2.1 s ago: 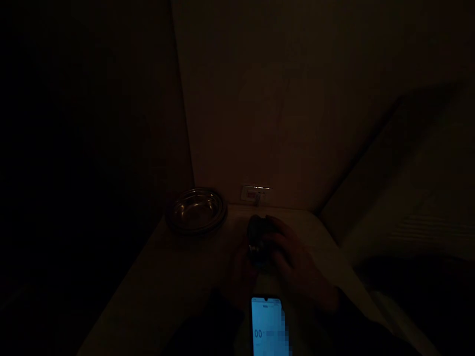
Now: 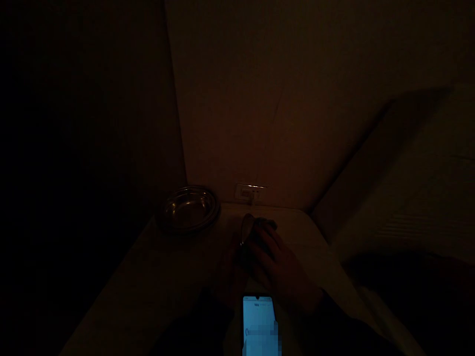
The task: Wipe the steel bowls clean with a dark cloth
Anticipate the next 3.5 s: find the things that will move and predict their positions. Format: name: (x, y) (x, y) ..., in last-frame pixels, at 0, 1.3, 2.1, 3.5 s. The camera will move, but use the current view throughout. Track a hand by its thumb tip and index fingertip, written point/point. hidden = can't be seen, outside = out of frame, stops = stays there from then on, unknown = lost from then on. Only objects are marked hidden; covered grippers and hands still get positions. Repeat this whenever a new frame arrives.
small steel bowl: (252, 238) (262, 240) (243, 235) (262, 254)
dark teal cloth: (260, 236) (273, 228) (254, 227) (266, 229)
left hand: (241, 247)/(242, 232) (251, 248)/(257, 240) (234, 233)/(242, 226) (242, 229)/(258, 227)
right hand: (257, 259)/(248, 243) (270, 211)/(258, 218) (245, 252)/(238, 233) (265, 231)/(255, 225)

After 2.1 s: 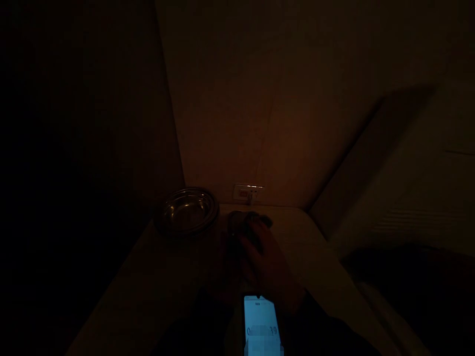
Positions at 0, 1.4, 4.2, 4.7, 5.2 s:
small steel bowl: (242, 235) (261, 254) (253, 243) (256, 247) (258, 252)
dark teal cloth: (252, 226) (264, 229) (277, 249) (260, 229) (267, 229)
left hand: (233, 234)/(241, 226) (241, 230)/(257, 227) (234, 231)/(249, 224) unknown
right hand: (245, 252)/(237, 234) (264, 231)/(253, 225) (284, 247)/(280, 226) (250, 259)/(241, 240) (266, 222)/(259, 219)

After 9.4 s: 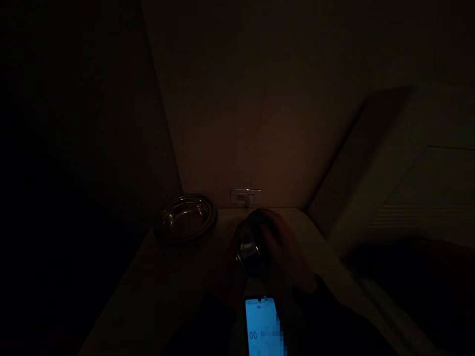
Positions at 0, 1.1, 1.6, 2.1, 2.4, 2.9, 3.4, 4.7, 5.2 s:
dark teal cloth: (263, 228) hidden hidden (304, 237) (292, 230) (265, 215) (270, 208) (276, 210) (255, 240)

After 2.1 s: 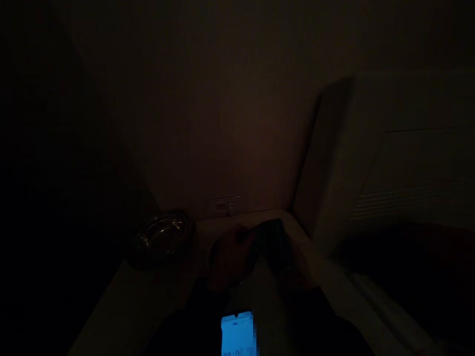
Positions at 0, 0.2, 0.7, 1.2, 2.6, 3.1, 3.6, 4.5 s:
dark teal cloth: (271, 244) (257, 238) (225, 227) (231, 219) (239, 220) (225, 252) (225, 255) (215, 267)
left hand: (255, 232)/(253, 234) (243, 219)/(248, 223) (210, 200)/(208, 198) (207, 201)/(208, 198) (205, 215)/(207, 216) (201, 254)/(210, 257) unknown
right hand: (275, 236)/(268, 231) (277, 230)/(268, 227) (247, 217)/(244, 213) (250, 195)/(247, 192) (246, 210)/(243, 203) (228, 259)/(219, 251) (218, 267)/(215, 259) (213, 279)/(207, 282)

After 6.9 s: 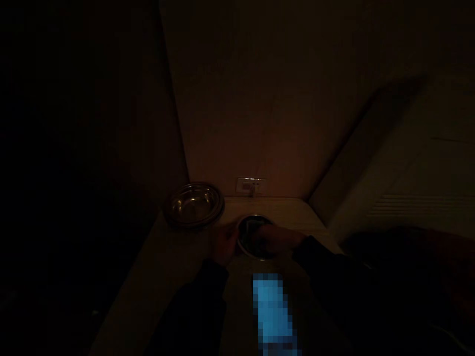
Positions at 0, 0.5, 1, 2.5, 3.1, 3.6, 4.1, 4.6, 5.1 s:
dark teal cloth: (255, 238) (258, 232) (245, 239) (246, 246) (246, 246) (243, 248) (243, 249) (246, 252) (249, 252)
right hand: (254, 250)/(250, 250) (257, 223)/(248, 216) (240, 234)/(239, 230) (240, 240)/(237, 239) (241, 242)/(238, 241) (239, 241)/(237, 240) (238, 240)/(239, 243) (241, 245)/(240, 246) (244, 254)/(245, 254)

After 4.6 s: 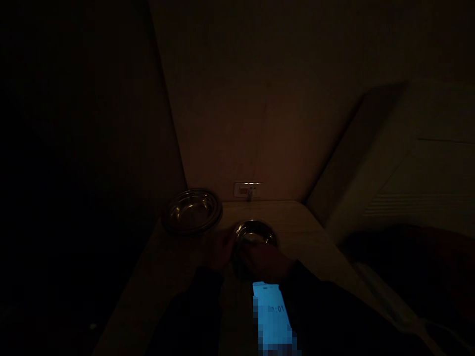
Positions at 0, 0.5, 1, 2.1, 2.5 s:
right hand: (239, 253)/(239, 253) (242, 261)/(243, 261) (239, 259)/(239, 253) (236, 254)/(237, 250) (237, 262)/(239, 258)

